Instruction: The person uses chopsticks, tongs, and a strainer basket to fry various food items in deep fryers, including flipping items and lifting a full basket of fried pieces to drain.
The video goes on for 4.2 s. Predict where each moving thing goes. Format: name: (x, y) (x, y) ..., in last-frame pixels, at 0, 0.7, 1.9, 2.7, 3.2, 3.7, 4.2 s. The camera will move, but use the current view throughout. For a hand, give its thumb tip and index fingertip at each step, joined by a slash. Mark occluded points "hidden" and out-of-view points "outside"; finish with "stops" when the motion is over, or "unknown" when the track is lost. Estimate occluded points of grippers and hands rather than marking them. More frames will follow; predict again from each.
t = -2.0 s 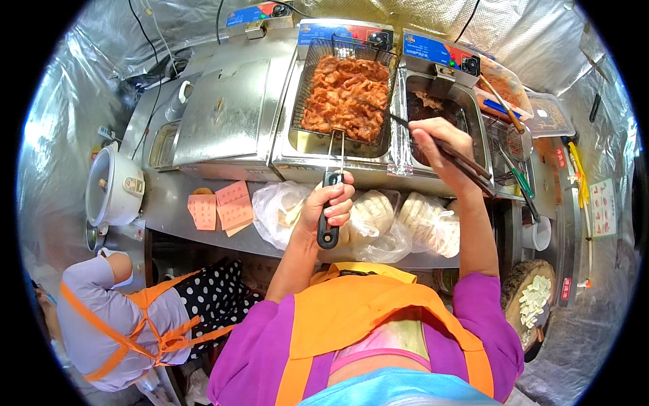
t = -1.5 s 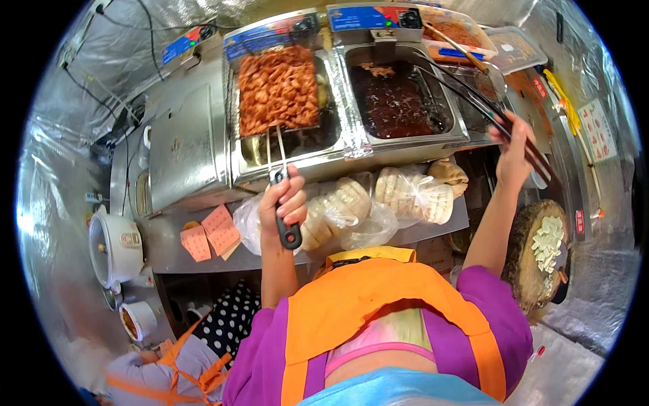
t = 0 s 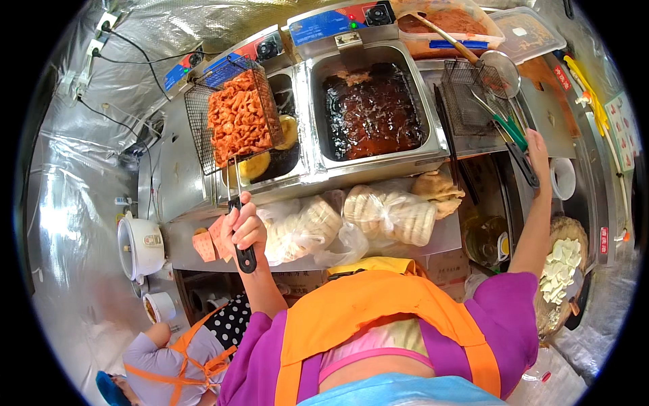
wire fry basket of fried meat pieces: (239, 117) (221, 125) (209, 130) (213, 128) (212, 130) (207, 136) (222, 134)
green-handled metal tongs: (502, 124) (559, 171) (355, 102) (350, 97) (344, 103) (375, 82) (399, 137)
left hand: (232, 209)/(240, 200) (223, 215)/(231, 207) (216, 221)/(223, 210) (217, 221)/(224, 210) (217, 220)/(223, 208) (214, 223)/(219, 211) (216, 224)/(223, 216)
right hand: (525, 135)/(528, 133) (559, 185)/(551, 175) (376, 120)/(387, 104) (365, 113)/(375, 102) (362, 121)/(368, 112) (403, 131)/(405, 106) (421, 167)/(426, 142)

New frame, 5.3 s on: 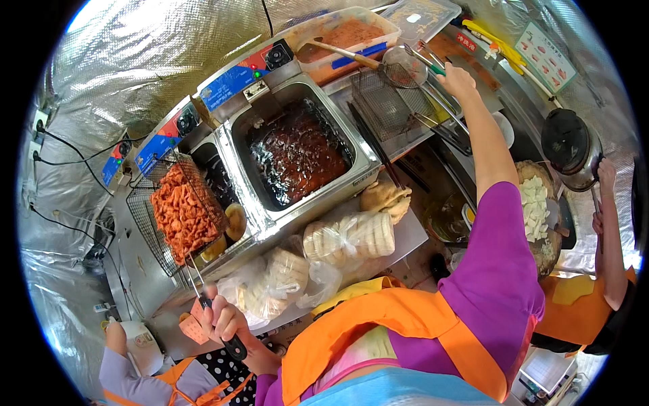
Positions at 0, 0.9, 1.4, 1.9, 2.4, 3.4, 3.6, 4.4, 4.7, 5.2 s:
green-handled metal tongs: (428, 63) (366, 89) (282, 143) (274, 138) (271, 130) (267, 137) (263, 129) stops
right hand: (439, 78)/(448, 70) (404, 106)/(389, 68) (305, 138)/(287, 122) (303, 139)/(294, 126) (300, 129)/(283, 119) (306, 133)/(284, 125) (297, 131)/(279, 118) (288, 131)/(283, 123) (282, 132)/(288, 129) (303, 128)/(288, 118)

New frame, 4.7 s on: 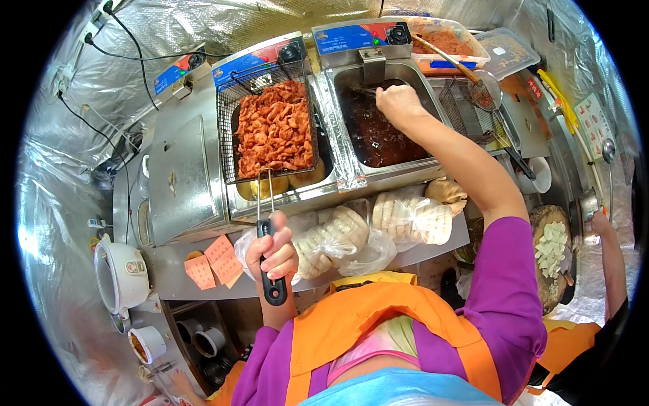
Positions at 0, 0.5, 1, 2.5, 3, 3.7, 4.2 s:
green-handled metal tongs: (367, 92) (377, 91) (367, 99) (537, 98) (519, 95) (426, 103) (439, 119)
left hand: (264, 238)/(282, 215) (266, 238)/(279, 217) (266, 240)/(284, 216) (262, 236)/(272, 222) (287, 228)/(297, 211) (268, 233)/(280, 219) (257, 233)/(272, 216)
right hand: (385, 100)/(390, 100) (412, 103)/(400, 90) (393, 109)/(384, 93) (544, 127)/(547, 115) (520, 119)/(527, 106) (449, 110)/(447, 105) (464, 141)/(458, 119)

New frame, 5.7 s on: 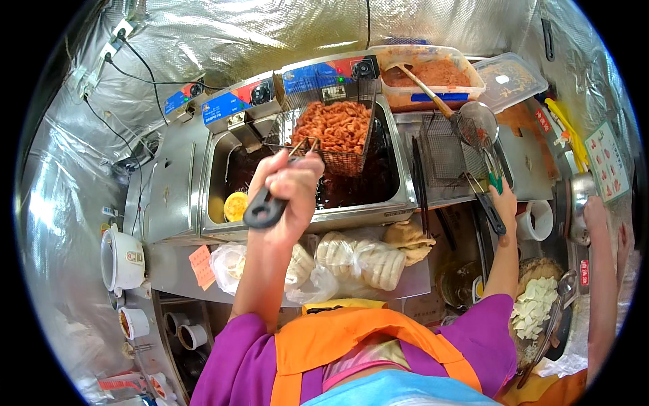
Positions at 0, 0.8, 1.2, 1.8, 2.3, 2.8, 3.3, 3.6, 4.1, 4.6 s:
wire fry basket of fried meat pieces: (332, 124) (346, 138) (341, 141) stops
green-handled metal tongs: (491, 162) (495, 161) (504, 148) (594, 216) (284, 247) (255, 171) (246, 207) (245, 207) (248, 202) (260, 201)
empty wire fry basket with black handle: (451, 150) (451, 150) (448, 154) (487, 140) (239, 185) (197, 189) (165, 172) (172, 178) (187, 169) (203, 179)
round golden bun: (264, 202) (264, 202) (264, 202) (264, 202) (264, 202) (264, 202) (264, 202) (254, 205) (262, 198) (247, 166)
left hand: (277, 151)/(288, 161) (333, 155)/(363, 162) (319, 224)/(344, 230) (275, 274)/(289, 275) (231, 291)/(259, 265) (177, 264)/(199, 245) (138, 265)/(153, 243) (145, 264)/(161, 244) (157, 259)/(175, 237) (175, 257)/(195, 239)
right hand: (491, 186)/(503, 175) (498, 191)/(498, 199) (493, 199)/(495, 193) (540, 276)/(551, 252) (282, 304)/(301, 246) (275, 243)/(288, 229) (271, 215)/(267, 194) (272, 217)/(261, 193) (279, 218)/(266, 194) (295, 225)/(275, 193)

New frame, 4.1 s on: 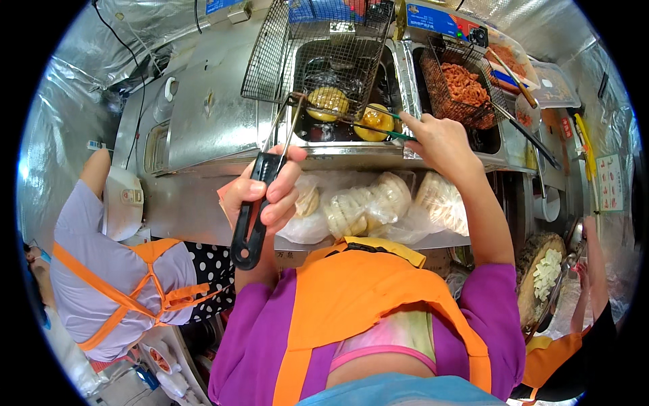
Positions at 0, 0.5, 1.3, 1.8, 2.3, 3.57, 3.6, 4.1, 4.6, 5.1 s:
green-handled metal tongs: (375, 122) (414, 124) (445, 99) (424, 97) (406, 99) (438, 136) (438, 136) (439, 138) (426, 149) (440, 165)
empty wire fry basket with black handle: (319, 56) (334, 77) (342, 83) (341, 90) (342, 93) (337, 94) (336, 94) (341, 93) (350, 99) (346, 99)
round golden bun: (373, 122) (364, 81) (364, 81) (364, 81) (364, 81) (364, 81) (364, 81) (364, 81) hidden hidden
left hand: (258, 186)/(302, 149) (289, 183)/(327, 157) (349, 160)/(367, 142) (349, 177)/(364, 157) (347, 168)/(363, 155) (354, 187)/(365, 171) (353, 184)/(364, 169) (353, 179)/(369, 163) (342, 182)/(362, 170) (316, 217)/(333, 210)
right hand: (416, 148)/(408, 118) (455, 158)/(447, 121) (493, 156)/(489, 104) (464, 150)/(469, 104) (439, 139)/(426, 131) (452, 169)/(429, 170) (451, 170)/(429, 171) (453, 175)/(431, 176) (447, 179)/(424, 181) (456, 196)/(437, 197)

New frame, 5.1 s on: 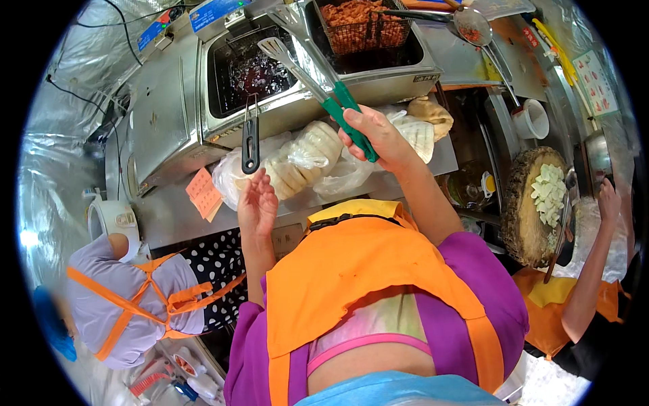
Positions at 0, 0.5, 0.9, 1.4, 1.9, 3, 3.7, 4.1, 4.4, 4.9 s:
green-handled metal tongs: (322, 86) (321, 96) (315, 90) (308, 80) (308, 78) (308, 72) (296, 79) (305, 76) stops
left hand: (249, 179)/(263, 170) (293, 212)/(301, 208) (247, 199)/(220, 197) (259, 189)/(252, 178) (261, 133)/(279, 126) (250, 128)/(263, 119) stops
right hand: (352, 109)/(340, 120) (356, 114)/(338, 127) (347, 104)/(332, 117) (334, 99)/(323, 110) (333, 96)/(320, 107) (336, 96)/(325, 105) (324, 99)/(318, 109) stops

